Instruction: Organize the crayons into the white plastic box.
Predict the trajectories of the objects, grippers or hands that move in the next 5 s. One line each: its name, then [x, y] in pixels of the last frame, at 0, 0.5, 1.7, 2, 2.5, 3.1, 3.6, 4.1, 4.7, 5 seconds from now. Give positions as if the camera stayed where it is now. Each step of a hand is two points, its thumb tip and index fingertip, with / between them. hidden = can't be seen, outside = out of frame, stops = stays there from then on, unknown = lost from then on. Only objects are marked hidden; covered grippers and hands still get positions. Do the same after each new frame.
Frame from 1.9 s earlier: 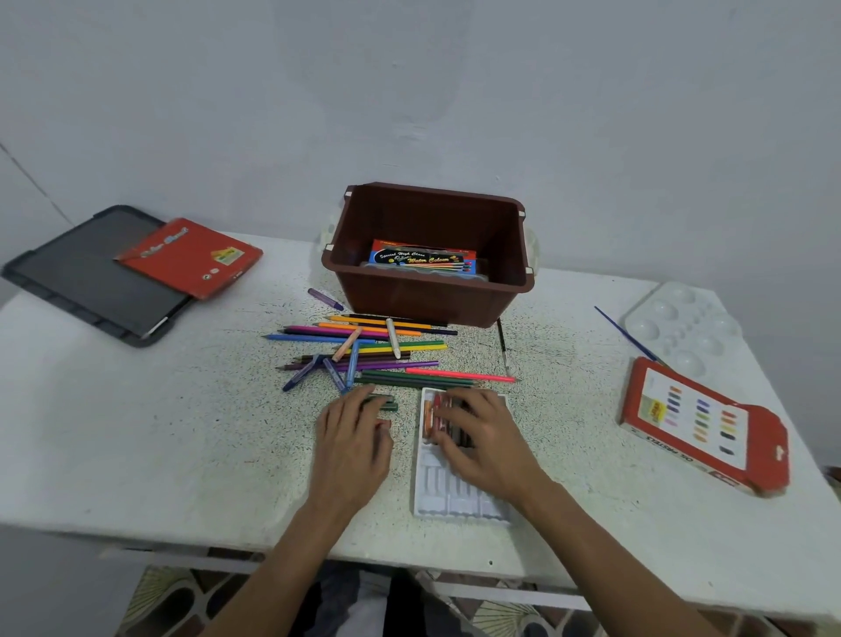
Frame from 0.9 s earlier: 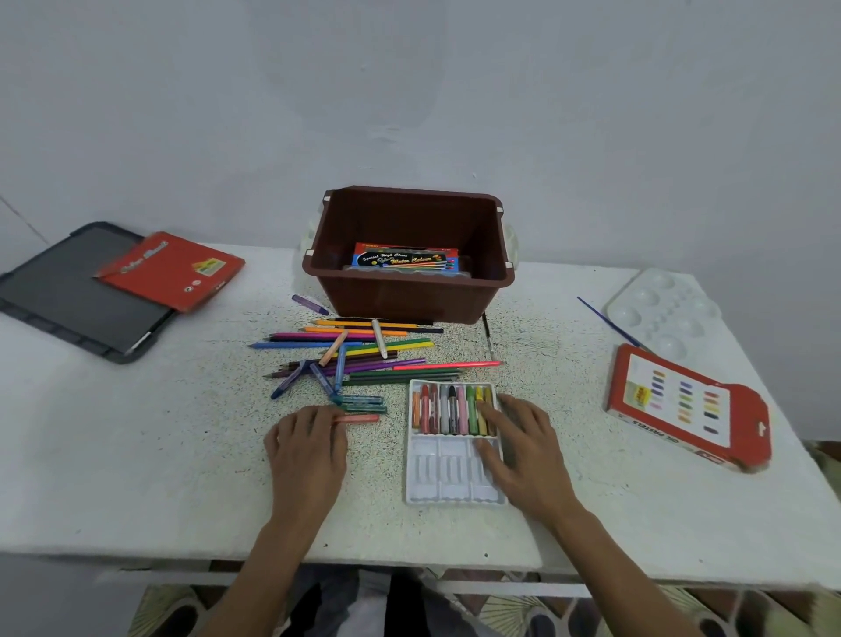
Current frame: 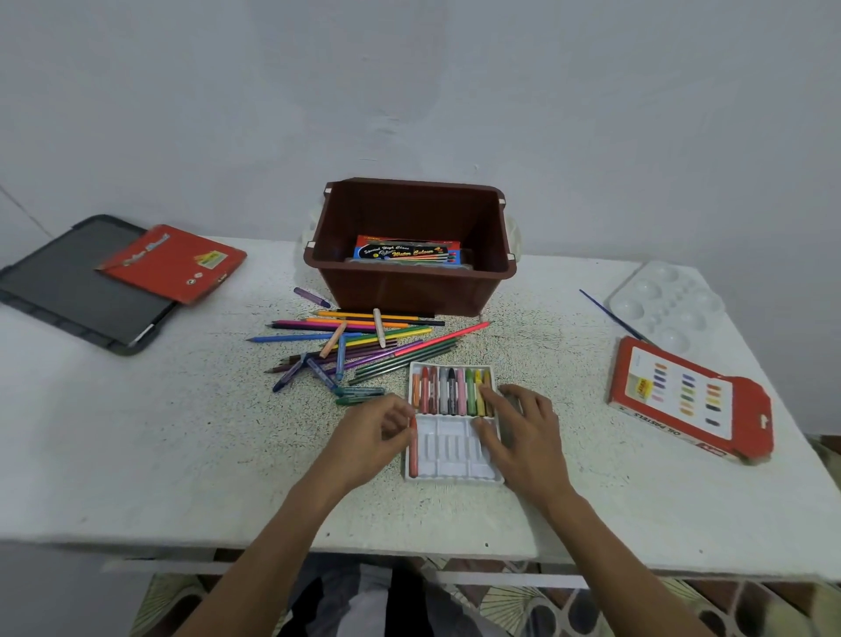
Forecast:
green crayon: [355, 401] [355, 401] [372, 415] [372, 405] [405, 408] [425, 443] stops
teal crayon: [360, 391] [360, 391] [368, 406] [366, 399] [360, 400] [353, 400] [353, 400] [365, 405] [417, 417] [433, 445]
left hand: [414, 429]/[415, 415] [418, 438]/[417, 413] [359, 419]/[359, 408] [354, 422]/[365, 406] [404, 405]/[393, 374] [429, 437]/[423, 401] [427, 440]/[406, 407] [351, 413]/[346, 404] [421, 419]/[414, 393] [437, 441]/[437, 410]

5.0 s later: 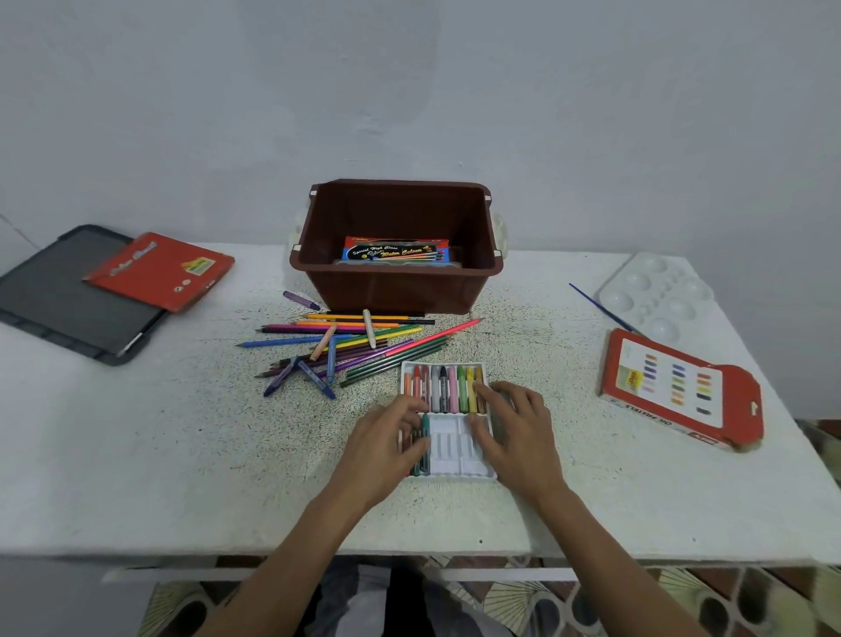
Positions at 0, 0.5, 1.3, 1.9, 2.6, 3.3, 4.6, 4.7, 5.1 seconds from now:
dark blue crayon: [315, 378] [315, 378] [307, 375] [374, 399] [432, 441] [437, 446] stops
light blue crayon: [331, 360] [331, 360] [331, 360] [331, 360] [331, 360] [331, 360] [381, 411] [390, 416] [380, 408]
left hand: [429, 440]/[428, 409] [425, 441]/[400, 393] [350, 401]/[327, 399] [376, 394]/[377, 392] [443, 428]/[443, 416] [429, 423]/[393, 372] [386, 418]/[383, 414] [394, 419]/[389, 419] [388, 418]/[383, 416]

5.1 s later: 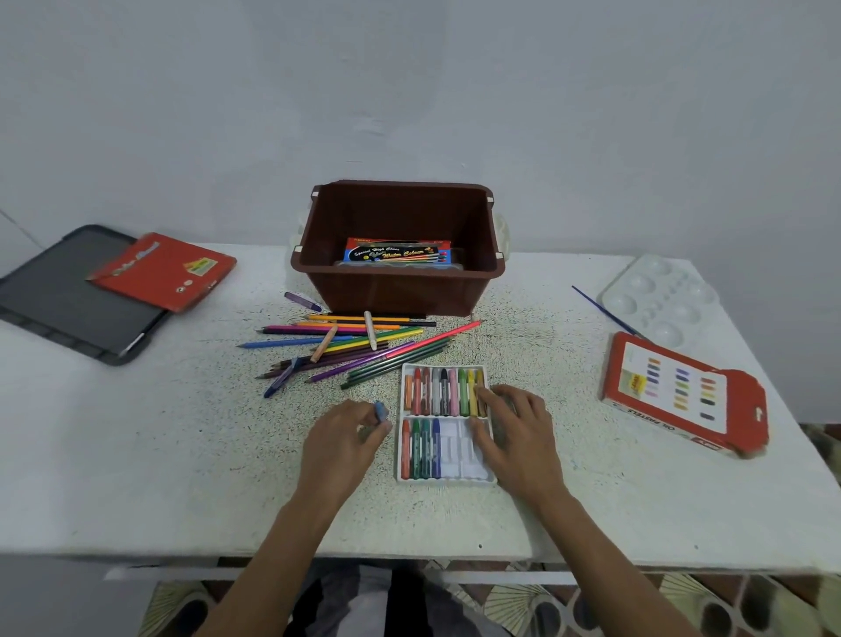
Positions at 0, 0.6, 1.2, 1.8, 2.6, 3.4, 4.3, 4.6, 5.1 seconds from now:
light blue crayon: [380, 411] [422, 424] [446, 451] stops
white crayon: [371, 331] [371, 331] [371, 331] [371, 331] hidden [454, 439] [457, 452] stops
peach crayon: [323, 344] [323, 344] [323, 344] [323, 344] [323, 344] [323, 344] [323, 344] [343, 349] [377, 357]
left hand: [388, 420]/[383, 419] [429, 438]/[425, 401] [451, 438]/[442, 404] [428, 404]/[407, 374] [364, 341]/[372, 333] [457, 438]/[458, 421] [385, 386]/[375, 374] [325, 334]/[325, 319] [378, 351]/[382, 328]
right hand: [476, 416]/[481, 390] [476, 417]/[481, 390] [475, 417]/[481, 390] [476, 417]/[483, 386] [483, 426]/[487, 392] [490, 425]/[489, 394] stops

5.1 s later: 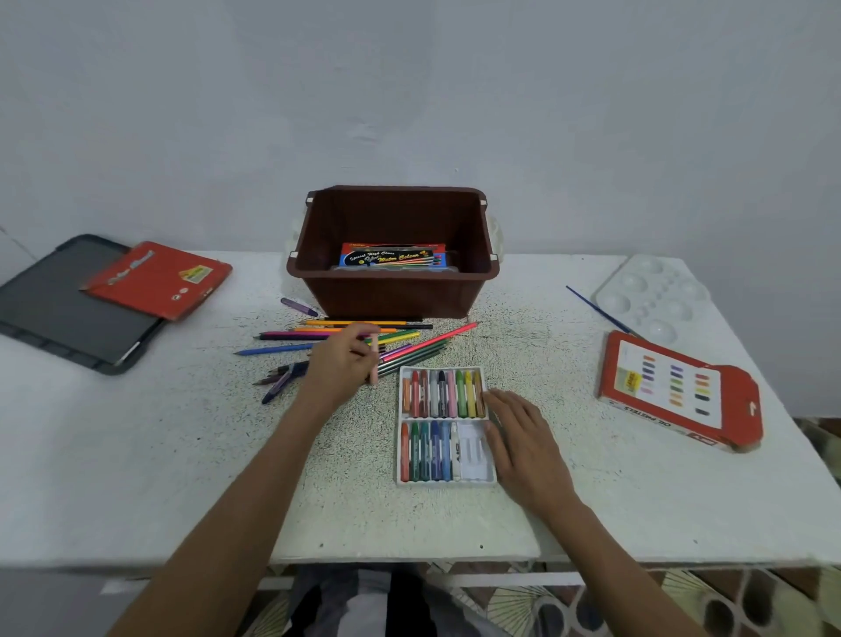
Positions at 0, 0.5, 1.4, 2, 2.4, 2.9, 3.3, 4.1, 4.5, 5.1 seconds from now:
peach crayon: [374, 360] [464, 444] [460, 454] stops
dark violet crayon: [277, 386] [277, 386] [277, 386] [284, 376] [317, 382] [459, 443] [476, 451] [467, 455] stops
left hand: [375, 355]/[378, 331] [469, 438]/[471, 411] [426, 416]/[403, 382] [278, 401]/[269, 386] [341, 372]/[331, 356] [452, 429]/[451, 415] [478, 436]/[475, 418] [420, 394]/[415, 372] [302, 326]/[307, 318] [284, 303]/[283, 304]

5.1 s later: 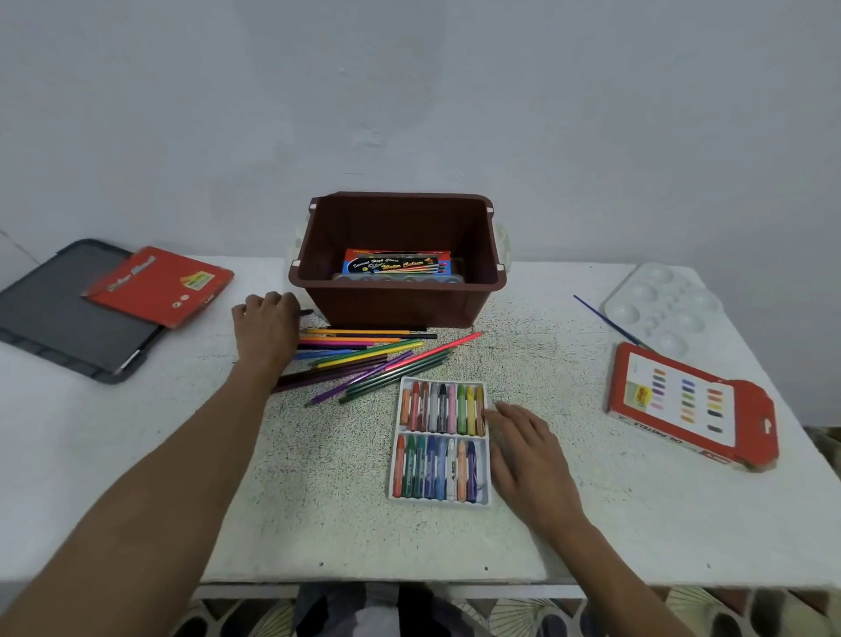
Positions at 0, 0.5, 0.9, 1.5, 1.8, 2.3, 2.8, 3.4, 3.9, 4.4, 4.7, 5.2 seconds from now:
purple crayon: [302, 313] [374, 382] [470, 449] [481, 473] stops
left hand: [286, 312]/[285, 312] [375, 377]/[375, 350] [476, 449]/[481, 419] [491, 463]/[480, 426] [497, 465]/[464, 408] [464, 464]/[444, 401] [434, 469]/[429, 410] [420, 463]/[425, 409] [424, 460]/[433, 405] [422, 460]/[429, 402] [415, 454]/[426, 402] [424, 444]/[434, 398]
right hand: [496, 443]/[489, 414] [493, 443]/[485, 411] [491, 443]/[487, 411] [493, 441]/[487, 411] [490, 445]/[485, 413] [485, 447]/[484, 409] [469, 473]/[474, 413] [453, 458]/[452, 397] [449, 457]/[442, 404] [451, 452]/[448, 399] [455, 452]/[449, 404] [476, 447]/[477, 399]

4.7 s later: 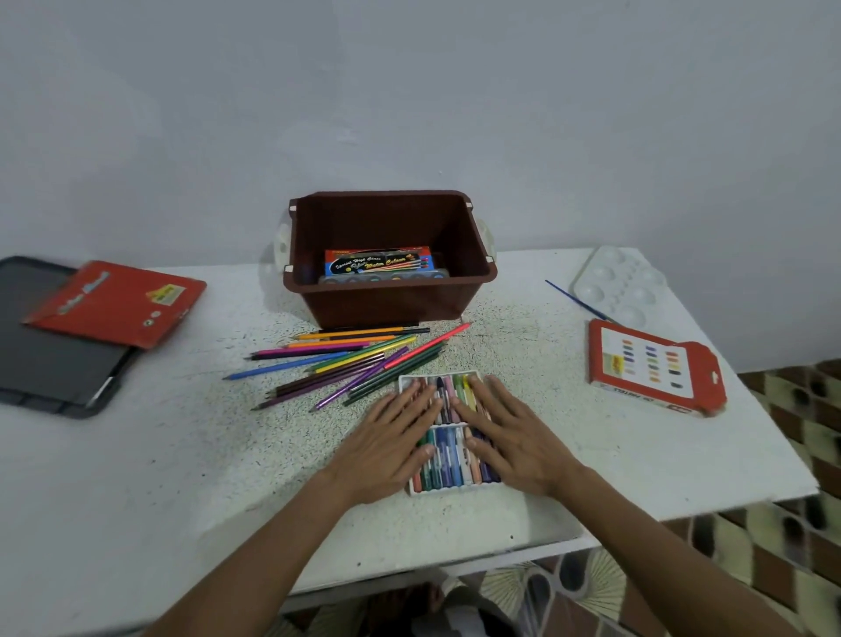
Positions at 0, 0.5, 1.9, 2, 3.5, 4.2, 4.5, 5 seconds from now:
oil pastels cardboard box: [656, 368] [656, 368] [608, 388] [584, 390] [410, 434] [394, 434] [389, 436] [377, 442]
left hand: [433, 444]/[437, 393] [444, 433]/[445, 389] [556, 366]/[544, 352] [529, 371]/[517, 355] [347, 438]/[342, 397] [326, 433]/[323, 401] [327, 432]/[325, 401] [375, 424]/[342, 377]
right hand: [470, 437]/[458, 393] [494, 428]/[486, 384] [695, 391]/[685, 381] [669, 392]/[656, 384] [469, 417]/[462, 407] [474, 426]/[455, 430] [463, 442]/[442, 430] [440, 452]/[422, 429]

